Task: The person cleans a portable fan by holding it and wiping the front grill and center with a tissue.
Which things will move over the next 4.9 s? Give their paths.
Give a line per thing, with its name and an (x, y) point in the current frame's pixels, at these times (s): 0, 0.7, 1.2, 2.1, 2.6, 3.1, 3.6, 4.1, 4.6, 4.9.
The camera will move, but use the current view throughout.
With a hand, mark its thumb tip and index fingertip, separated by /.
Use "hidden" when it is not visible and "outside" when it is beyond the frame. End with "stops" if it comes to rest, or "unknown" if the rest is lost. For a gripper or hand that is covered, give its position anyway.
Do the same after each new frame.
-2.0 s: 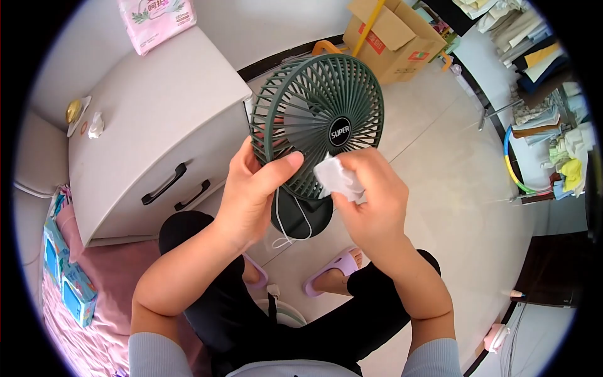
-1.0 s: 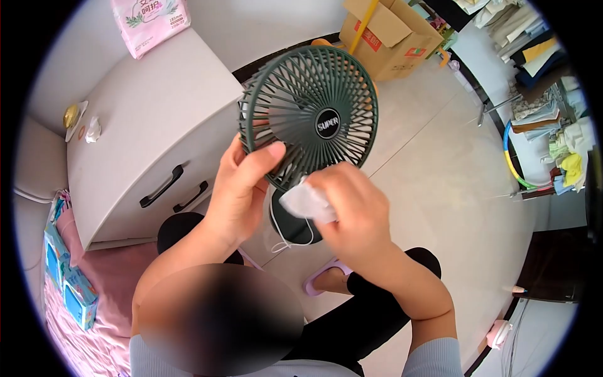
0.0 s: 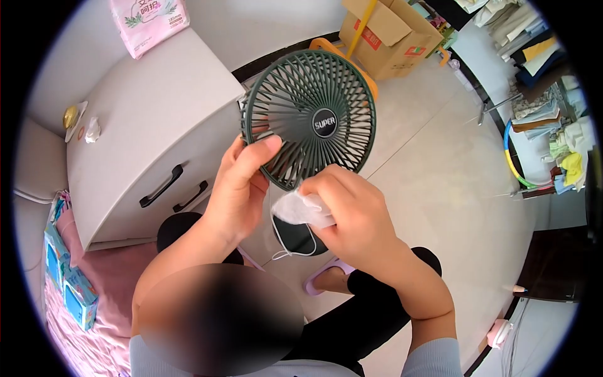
dark green portable fan: (310, 128) (303, 128) (298, 121) (313, 131) (313, 127) (321, 133) (318, 129) (321, 135) (323, 140) (319, 129)
crumpled white tissue: (303, 208) (324, 185) (310, 198) (318, 197) (301, 211) (330, 182) (353, 175) (346, 176) (331, 197) (314, 210)
left hand: (271, 141)/(281, 127) (282, 147)/(277, 124) (277, 147)/(275, 124) (284, 151)/(284, 130) (281, 147)/(285, 125) (286, 155)/(289, 130) (277, 143)/(284, 120) (287, 154)/(291, 128) (296, 160)/(294, 132) (288, 152)/(289, 128)
right hand: (313, 211)/(310, 193) (304, 192)/(314, 176) (309, 196)/(310, 180) (315, 198)/(317, 178) (309, 207)/(308, 185) (331, 179)/(331, 162) (338, 182)/(343, 164) (335, 175)/(337, 152) (324, 178)/(328, 170) (317, 200)/(311, 184)

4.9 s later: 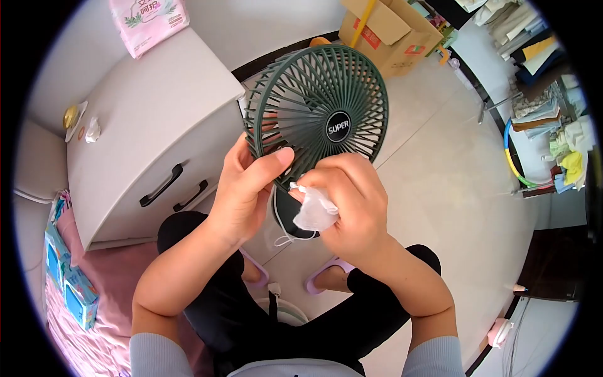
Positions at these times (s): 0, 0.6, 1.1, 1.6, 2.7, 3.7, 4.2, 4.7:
dark green portable fan: (318, 127) (327, 135) (325, 134) (321, 131) (323, 137) (330, 141) (328, 143) (312, 135)
crumpled white tissue: (314, 208) (352, 170) (332, 189) (366, 157) (337, 174) (340, 180) (377, 154) (319, 185)
left hand: (288, 150)/(289, 127) (288, 157)/(295, 132) (285, 154)/(290, 130) (282, 145)/(290, 123) (286, 152)/(294, 132) (294, 163)/(297, 136) (286, 155)/(292, 130) (253, 132)/(273, 115)
right hand: (317, 199)/(310, 182) (347, 171)/(344, 149) (331, 185)/(329, 161) (348, 155)/(361, 145) (337, 169)/(335, 144) (333, 168)/(339, 147) (366, 139)/(371, 132) (326, 185)/(322, 156)

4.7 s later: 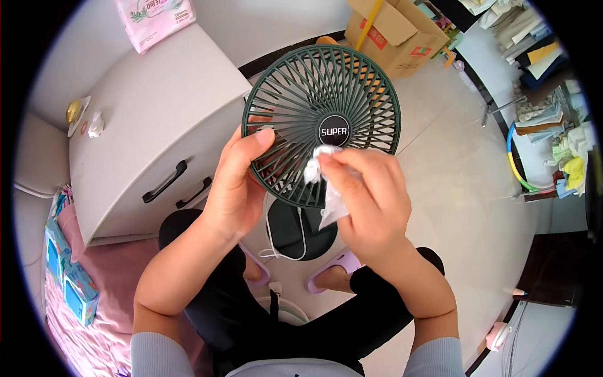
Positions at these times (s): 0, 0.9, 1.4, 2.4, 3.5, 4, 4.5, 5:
dark green portable fan: (322, 134) (326, 134) (328, 139) (329, 136) (310, 124) (308, 120) (319, 125) (324, 130)
crumpled white tissue: (328, 185) (326, 194) (319, 193) (328, 197) (317, 199) (310, 214) (352, 177) (356, 180)
left hand: (263, 129)/(282, 113) (274, 132)/(286, 116) (277, 134)/(286, 118) (274, 130)/(286, 112) (256, 119)/(271, 107) (254, 117)/(267, 101) (272, 128)/(277, 106) (285, 140)/(280, 108)
right hand: (334, 185)/(332, 156) (333, 190)/(330, 167) (329, 193)/(325, 169) (342, 203)/(334, 179) (322, 199)/(315, 178) (318, 207)/(309, 190) (339, 165)/(344, 160) (349, 175)/(353, 162)

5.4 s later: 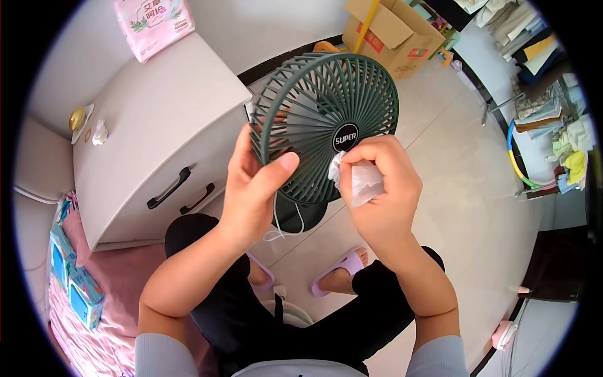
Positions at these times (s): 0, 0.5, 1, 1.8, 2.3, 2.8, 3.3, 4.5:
dark green portable fan: (325, 134) (331, 145) (312, 131) (317, 126) (319, 133) (319, 134) (303, 121) (320, 131)
crumpled white tissue: (358, 178) (364, 179) (341, 183) (356, 177) (356, 174) (354, 175) (377, 168) (341, 175)
left hand: (290, 154)/(281, 116) (294, 160)/(288, 124) (255, 128)/(271, 118) (288, 155)/(273, 114) (290, 152)/(277, 121) (287, 151)/(277, 120) (245, 119)/(262, 109) (284, 156)/(292, 123)
right hand: (346, 173)/(353, 161) (348, 171)/(355, 166) (330, 175)/(337, 160) (342, 166)/(353, 160) (344, 164)/(350, 159) (341, 170)/(348, 163) (362, 161)/(367, 159) (339, 170)/(340, 152)

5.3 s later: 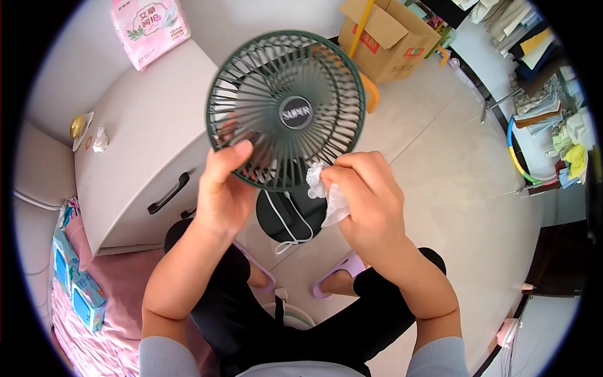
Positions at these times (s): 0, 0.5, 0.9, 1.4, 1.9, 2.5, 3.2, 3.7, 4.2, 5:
dark green portable fan: (287, 118) (304, 132) (300, 127) (299, 126) (288, 120) (291, 121) (310, 132) (306, 128) (282, 116) (306, 132)
crumpled white tissue: (328, 193) (327, 177) (340, 184) (345, 195) (347, 186) (344, 187) (346, 194) (347, 185) (348, 180) (346, 176)
left hand: (240, 141)/(251, 114) (261, 154)/(273, 125) (258, 157)/(271, 122) (256, 156)/(268, 121) (239, 146)/(256, 119) (252, 151)/(262, 120) (266, 162)/(275, 128) (255, 151)/(274, 124) (221, 135)/(245, 120) (265, 163)/(275, 125)
right hand: (335, 188)/(329, 168) (330, 174)/(329, 150) (330, 173)/(334, 159) (331, 177)/(333, 166) (336, 171)/(338, 159) (339, 178)/(340, 166) (335, 170)/(338, 160) (339, 162)/(342, 152) (343, 165)/(346, 147) (334, 166)/(336, 149)

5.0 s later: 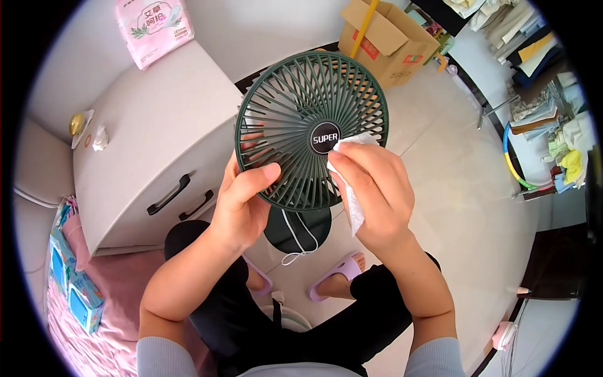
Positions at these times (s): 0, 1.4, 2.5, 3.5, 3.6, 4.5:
dark green portable fan: (312, 139) (304, 132) (315, 135) (291, 118) (298, 121) (315, 136)
crumpled white tissue: (350, 182) (346, 172) (356, 179) (380, 158) (392, 156) (380, 163)
left hand: (272, 167)/(281, 130) (262, 160)/(272, 124) (273, 170)/(284, 137) (247, 156)/(254, 120) (250, 163)/(258, 124) (280, 178)/(286, 136)
right hand: (338, 172)/(342, 155) (343, 175)/(347, 158) (347, 169)/(347, 155) (371, 161)/(369, 148) (376, 158)/(383, 140) (377, 151)/(376, 142)

